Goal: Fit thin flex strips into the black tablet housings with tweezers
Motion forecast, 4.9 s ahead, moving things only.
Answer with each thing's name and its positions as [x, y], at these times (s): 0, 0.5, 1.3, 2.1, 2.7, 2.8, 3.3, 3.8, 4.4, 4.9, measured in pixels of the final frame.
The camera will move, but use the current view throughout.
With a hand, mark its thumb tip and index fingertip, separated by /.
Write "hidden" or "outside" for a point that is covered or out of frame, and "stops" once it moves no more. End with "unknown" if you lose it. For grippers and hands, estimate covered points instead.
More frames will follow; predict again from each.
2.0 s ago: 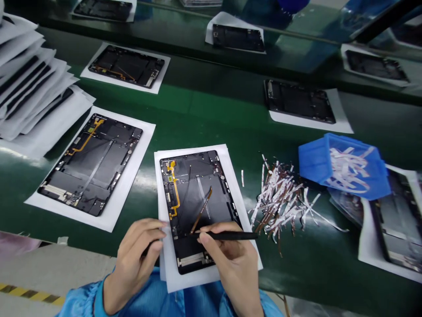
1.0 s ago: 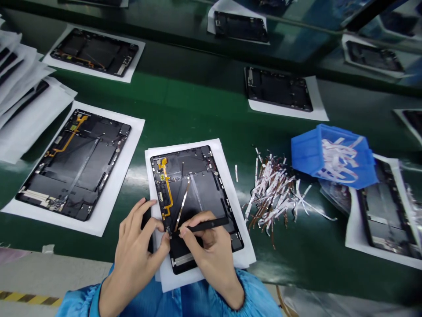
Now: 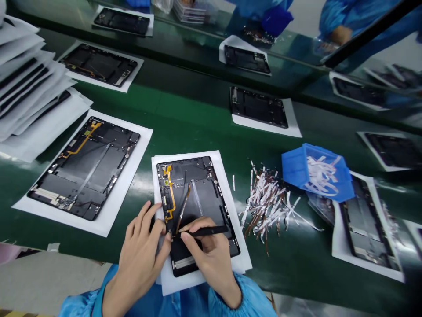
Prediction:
black tweezers: [206, 231] [216, 224] hidden [213, 280] [208, 263] [209, 265] [208, 267] [207, 295] [365, 176] [198, 231]
thin copper flex strip: [184, 207] [137, 267] hidden [173, 252] [182, 260] [183, 259] [182, 258] [178, 262] [173, 268] [171, 251]
left hand: [163, 233]/[165, 233] [154, 249]/[167, 238] [160, 277]/[173, 272] [168, 255]/[168, 251] [177, 257]/[187, 256] [177, 257]/[187, 257] [176, 259]/[185, 253] [170, 251]/[193, 239] [177, 246]/[187, 225] [178, 243]/[181, 211]
right hand: [185, 230]/[190, 232] [194, 221]/[198, 222] [169, 243]/[172, 237] [181, 268]/[187, 273] [189, 252]/[188, 261] [191, 252]/[189, 261] [191, 252]/[188, 260] [188, 266]/[176, 265] [360, 167]/[358, 168] [195, 250]/[174, 237]

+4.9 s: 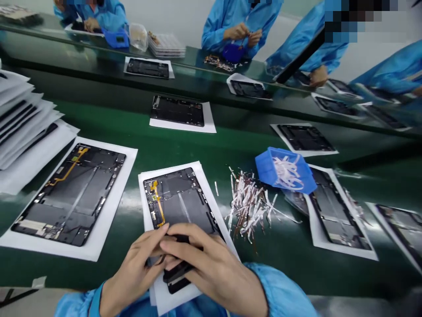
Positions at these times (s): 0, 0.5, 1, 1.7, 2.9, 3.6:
black tweezers: [181, 239] [187, 219] [186, 208] [184, 207] [180, 208] [180, 193]
thin copper flex strip: [158, 262] [169, 235] [171, 229] [171, 227] [171, 226] [172, 214]
left hand: [168, 255]/[166, 222] [152, 269]/[166, 246] [156, 283]/[168, 248] [150, 271]/[170, 246] [144, 262]/[171, 246] [165, 233]/[176, 212]
right hand: [179, 257]/[160, 247] [173, 220]/[173, 223] [174, 207]/[172, 208] [174, 207]/[173, 208] [172, 205]/[171, 206] [172, 194]/[173, 193]

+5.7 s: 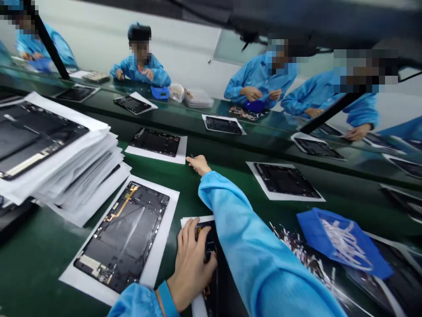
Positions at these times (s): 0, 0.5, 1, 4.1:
black tweezers: [191, 159] hidden hidden [327, 255]
black tablet housing: [155, 142] [152, 142] hidden [243, 307]
white protective sheet: [158, 147] [154, 147] hidden [243, 307]
left hand: [207, 252]/[211, 228] [207, 254]/[206, 222] [208, 249]/[204, 222] [199, 298]/[188, 282]
right hand: [190, 158]/[193, 158] [170, 143]/[175, 143] unknown

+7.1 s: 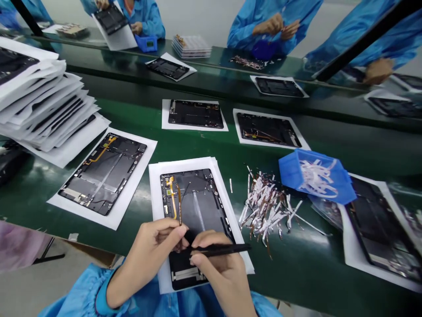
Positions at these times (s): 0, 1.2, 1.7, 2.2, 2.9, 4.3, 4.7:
black tweezers: [221, 249] [211, 238] [204, 235] [204, 235] [203, 236] hidden hidden
thin copper flex strip: [180, 210] [194, 213] [187, 216] [186, 216] [185, 216] hidden hidden
black tablet housing: [196, 114] [196, 114] [196, 114] [196, 114] [196, 114] [153, 95] [109, 151]
white protective sheet: [194, 115] [194, 115] [194, 115] [194, 115] [194, 115] [148, 99] [105, 158]
left hand: [187, 226]/[188, 241] [164, 243]/[169, 239] [163, 241]/[166, 245] [163, 241]/[165, 243] [165, 241]/[168, 244] [129, 87]/[131, 94] [89, 176]/[89, 169]
right hand: [194, 249]/[198, 247] [189, 234]/[198, 237] [182, 232]/[189, 236] stops

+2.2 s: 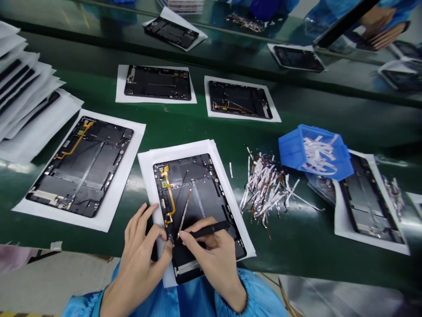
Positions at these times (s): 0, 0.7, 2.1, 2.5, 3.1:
black tweezers: [207, 230] [206, 231] hidden hidden [192, 245]
thin copper flex strip: [185, 210] [184, 210] hidden hidden [173, 203]
black tablet housing: [158, 83] [158, 83] [132, 60] [79, 140] [86, 165]
white protective sheet: [156, 85] [156, 85] [125, 65] [75, 150] [85, 172]
left hand: [162, 238]/[164, 241] [164, 238]/[167, 241] [95, 48]/[101, 60] [56, 177]/[55, 168] [152, 269]/[142, 228]

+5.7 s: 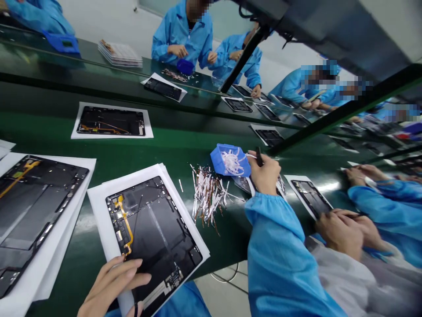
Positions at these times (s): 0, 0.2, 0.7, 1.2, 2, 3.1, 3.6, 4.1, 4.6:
black tweezers: [258, 158] [248, 161] [153, 272] [157, 224] [152, 218] [145, 217] stops
thin copper flex strip: [136, 306] [126, 292] [135, 266] [141, 248] [141, 245] [141, 242] stops
left hand: [130, 290]/[138, 267] [122, 312]/[118, 254] outside/[116, 247] outside/[136, 275] outside/[136, 269] [121, 301]/[141, 265] [116, 296]/[142, 266] [113, 292]/[141, 266] [130, 308]/[142, 261]
right hand: [250, 151]/[249, 152] [235, 160]/[236, 162] [142, 253]/[127, 261] [146, 222]/[137, 224] [144, 217]/[137, 219] [147, 215]/[137, 217] [146, 215]/[138, 217] [146, 215]/[138, 217] [147, 215]/[135, 210]

